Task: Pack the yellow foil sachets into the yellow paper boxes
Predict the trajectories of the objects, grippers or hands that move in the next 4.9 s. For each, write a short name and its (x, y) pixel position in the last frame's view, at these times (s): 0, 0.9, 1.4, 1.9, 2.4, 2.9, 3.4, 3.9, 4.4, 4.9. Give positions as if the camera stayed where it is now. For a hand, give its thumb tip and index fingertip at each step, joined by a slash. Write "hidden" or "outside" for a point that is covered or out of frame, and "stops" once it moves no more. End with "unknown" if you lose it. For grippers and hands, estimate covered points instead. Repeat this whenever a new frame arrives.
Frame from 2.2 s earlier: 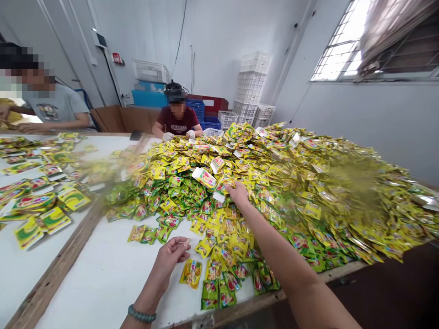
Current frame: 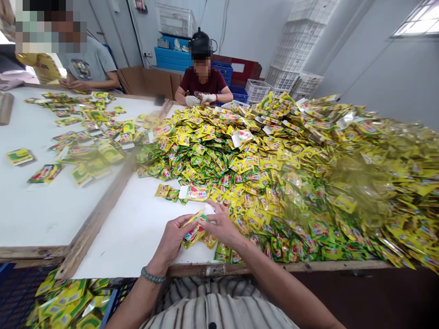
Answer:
yellow paper box: (195, 193) (170, 212) (144, 225) (162, 231) (174, 241) (179, 245) (172, 238) (178, 240) (178, 242) (181, 245)
yellow foil sachet: (163, 191) (163, 191) (167, 193) (190, 213) (191, 218) (192, 218) (185, 215) hidden hidden hidden
green and yellow foil sachet: (173, 195) (173, 195) hidden hidden hidden hidden (200, 220) (193, 215) (195, 219) (196, 222)
left hand: (199, 221)/(199, 216) (175, 209)/(173, 210) (147, 216)/(147, 216) (167, 220)/(169, 217) (181, 227)/(184, 220) (184, 232)/(187, 219) (178, 225)/(178, 213) (184, 225)/(185, 214) (186, 229)/(188, 217) (189, 230)/(190, 219)
right hand: (197, 222)/(198, 226) (175, 217)/(177, 205) (167, 203)/(165, 200) (189, 211)/(194, 209) (189, 217)/(198, 211) (192, 224)/(197, 223) (201, 221)/(201, 213) (193, 210)/(199, 206) (195, 213)/(198, 213) (195, 223)/(195, 216)

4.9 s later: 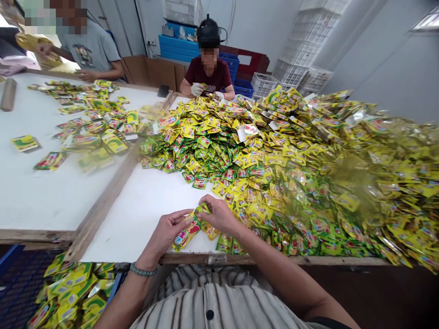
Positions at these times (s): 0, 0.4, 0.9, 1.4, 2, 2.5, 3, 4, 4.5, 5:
yellow paper box: (185, 234) (188, 229) (193, 224) hidden hidden hidden hidden hidden hidden hidden
yellow paper box: (248, 132) (248, 132) (248, 132) (248, 132) (224, 151) (188, 198) (182, 214) (186, 229) (177, 230) (184, 230)
yellow foil sachet: hidden hidden hidden hidden hidden (215, 191) (214, 192) (197, 210) (188, 211) hidden
left hand: (193, 220)/(194, 210) (196, 215)/(196, 207) (200, 225)/(197, 224) (184, 151)/(178, 150) (223, 192)/(211, 172) (195, 200)/(191, 196) (188, 210)/(184, 205) (190, 218)/(193, 212) (181, 217)/(183, 212) (189, 218)/(193, 212)
right hand: (198, 214)/(199, 207) (200, 211)/(197, 203) (196, 213)/(199, 197) (252, 150)/(251, 132) (225, 156)/(226, 152) (215, 195)/(220, 187) (210, 197)/(217, 188) (199, 207)/(194, 194) (204, 205)/(206, 203) (203, 211)/(199, 212)

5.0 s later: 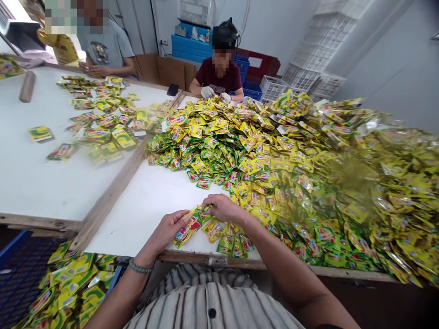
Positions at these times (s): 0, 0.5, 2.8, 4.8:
left hand: (193, 217)/(197, 211) (194, 217)/(199, 211) (210, 192)/(207, 192) unknown
right hand: (207, 212)/(203, 212) (204, 216)/(206, 205) (231, 189)/(232, 187) unknown

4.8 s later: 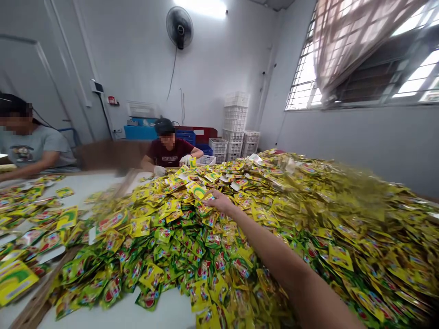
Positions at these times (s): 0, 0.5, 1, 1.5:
yellow paper box: hidden (207, 224) outside hidden

